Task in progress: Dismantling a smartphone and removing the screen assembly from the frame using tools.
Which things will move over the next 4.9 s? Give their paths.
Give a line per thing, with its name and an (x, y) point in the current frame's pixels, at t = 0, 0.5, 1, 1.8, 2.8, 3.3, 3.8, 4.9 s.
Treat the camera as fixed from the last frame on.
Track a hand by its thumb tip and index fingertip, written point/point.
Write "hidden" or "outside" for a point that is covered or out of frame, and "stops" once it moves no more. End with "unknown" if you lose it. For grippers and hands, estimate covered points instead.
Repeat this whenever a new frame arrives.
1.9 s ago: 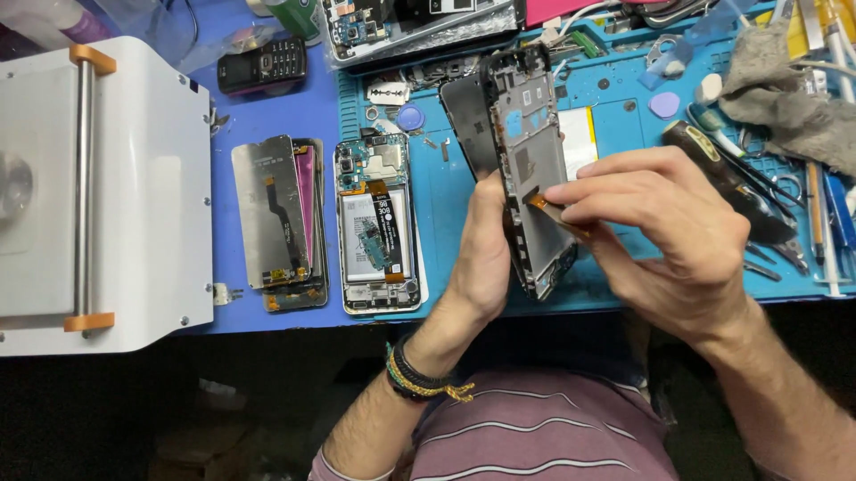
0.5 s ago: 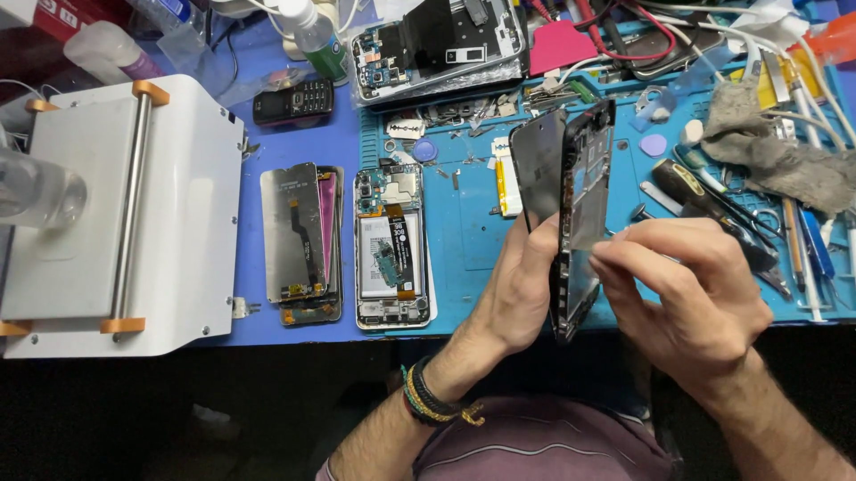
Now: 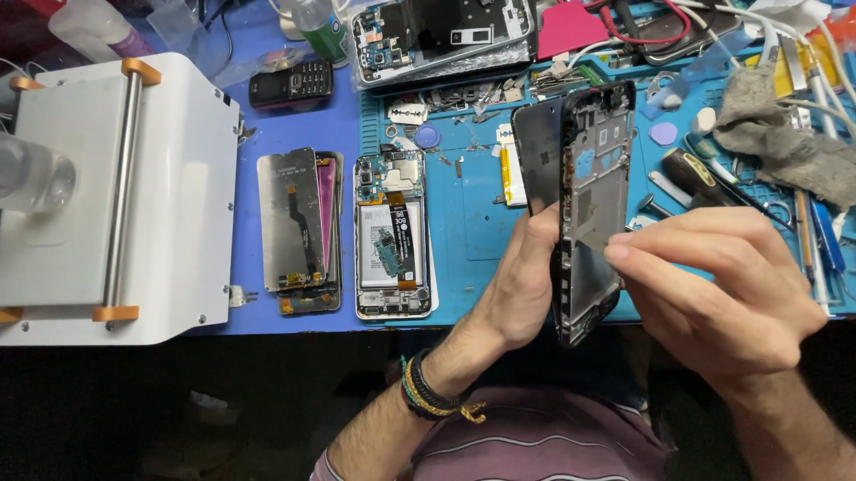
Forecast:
phone screen assembly with flex cable: (539, 163) (565, 170) (564, 169) (562, 178) (549, 198) (571, 209) (573, 197) (481, 184)
black and grey phone frame: (594, 211) (601, 211) (607, 202) (623, 183) (609, 226) (642, 257) (680, 263) (749, 250)
left hand: (560, 210)/(604, 245) (576, 213)/(603, 177) (581, 215)/(591, 170) (593, 232)/(568, 143) (591, 229)/(602, 177) (599, 249)/(587, 266) (574, 250)/(577, 254) (531, 201)/(554, 179)
right hand: (619, 251)/(612, 254) (608, 249)/(610, 243) (614, 259)/(617, 248) (586, 306)/(651, 183) (576, 294)/(670, 215) (584, 282)/(683, 223) (572, 299)/(683, 217) (695, 267)/(709, 293)

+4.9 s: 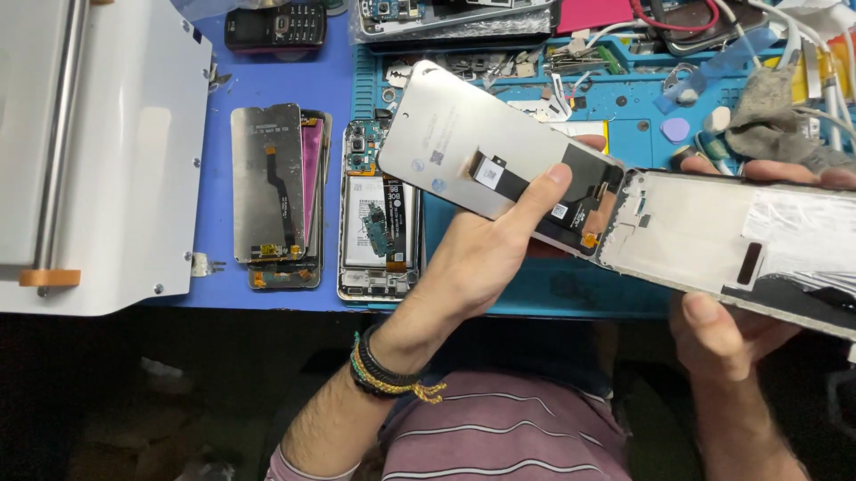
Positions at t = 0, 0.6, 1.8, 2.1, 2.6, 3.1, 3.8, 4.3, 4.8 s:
phone screen assembly with flex cable: (498, 158) (458, 227) (457, 194) (457, 196) (432, 190) (434, 180) (439, 166) (501, 160) (516, 171)
black and grey phone frame: (742, 251) (720, 220) (727, 224) (716, 225) (752, 230) (744, 240) (720, 262) (669, 279) (664, 287)
left hand: (557, 182)/(577, 160) (534, 207)/(558, 162) (509, 204)/(531, 169) (502, 203)/(528, 169) (466, 194)/(497, 152) (467, 183)/(519, 145) (405, 180)/(525, 180) (492, 179)/(559, 197) (491, 159)/(575, 207)
right hand: (683, 264)/(700, 291) (655, 248)/(662, 172) (677, 258)/(670, 177) (699, 247)/(671, 173) (766, 236)/(728, 171) (773, 234)/(736, 176) (774, 262)/(693, 206) (651, 322)/(581, 277) (644, 309)/(588, 254)

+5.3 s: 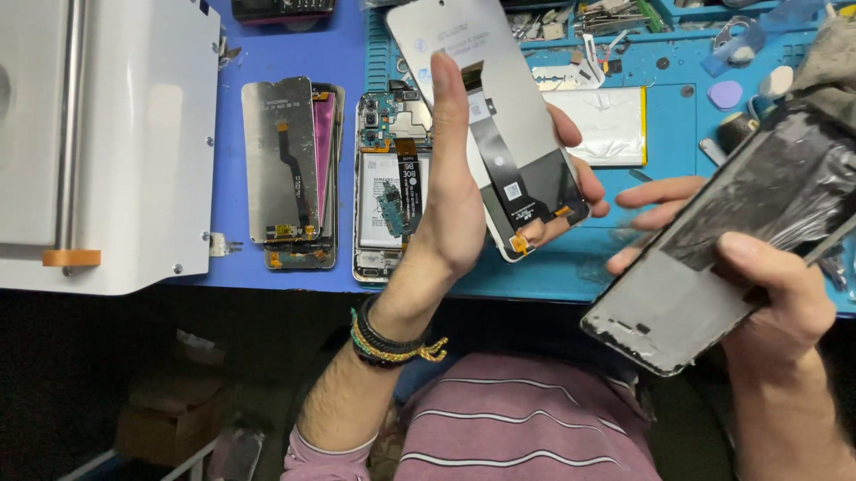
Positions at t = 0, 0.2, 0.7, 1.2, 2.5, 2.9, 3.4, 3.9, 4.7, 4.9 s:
phone screen assembly with flex cable: (490, 123) (507, 130) (539, 142) (565, 144) (555, 159) (562, 159) (569, 163) (519, 249) (220, 140) (235, 139)
black and grey phone frame: (729, 238) (727, 221) (741, 189) (752, 192) (757, 189) (755, 191) (754, 190) (713, 193) (711, 209) (709, 212)
left hand: (420, 78)/(573, 146) (414, 91)/(592, 165) (433, 116)/(621, 189) (448, 123)/(638, 202) (418, 138)/(639, 195) (457, 164)/(514, 142) (431, 140)/(643, 175) (516, 280)/(578, 271) (233, 161)/(165, 94) (242, 159)/(173, 96)
right hand: (728, 246)/(647, 213) (732, 227)/(700, 171) (729, 204)/(757, 162) (730, 202)/(774, 148) (730, 201)/(776, 146) (727, 202)/(773, 148) (725, 204)/(774, 145) (730, 200)/(731, 161) (743, 199)/(720, 173) (743, 200)/(723, 170)

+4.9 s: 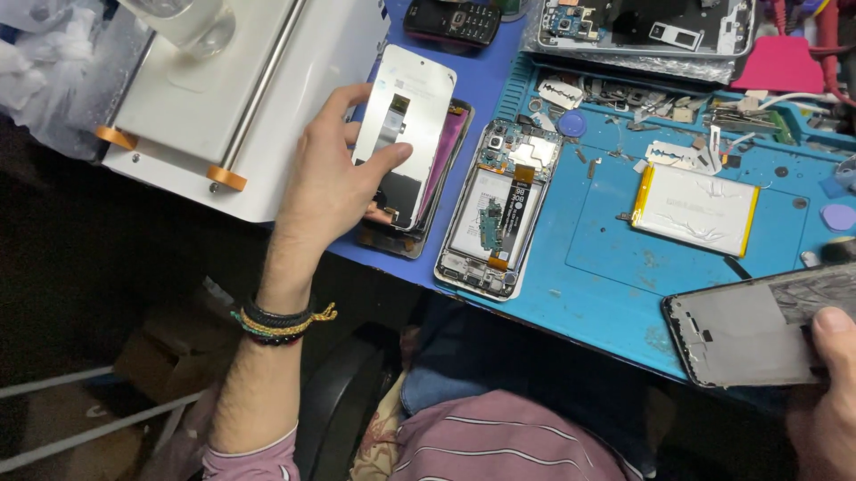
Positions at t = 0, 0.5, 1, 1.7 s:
phone screen assembly with flex cable: (403, 136) (419, 147) stops
black and grey phone frame: (792, 327) (807, 327) (844, 280) (711, 276)
left hand: (401, 154)/(368, 90) (383, 154)/(374, 103) (680, 324)/(682, 234) (656, 197)/(789, 237)
right hand: (832, 325)/(814, 294) (839, 329)/(832, 294) (840, 302)/outside (726, 302)/(818, 202)

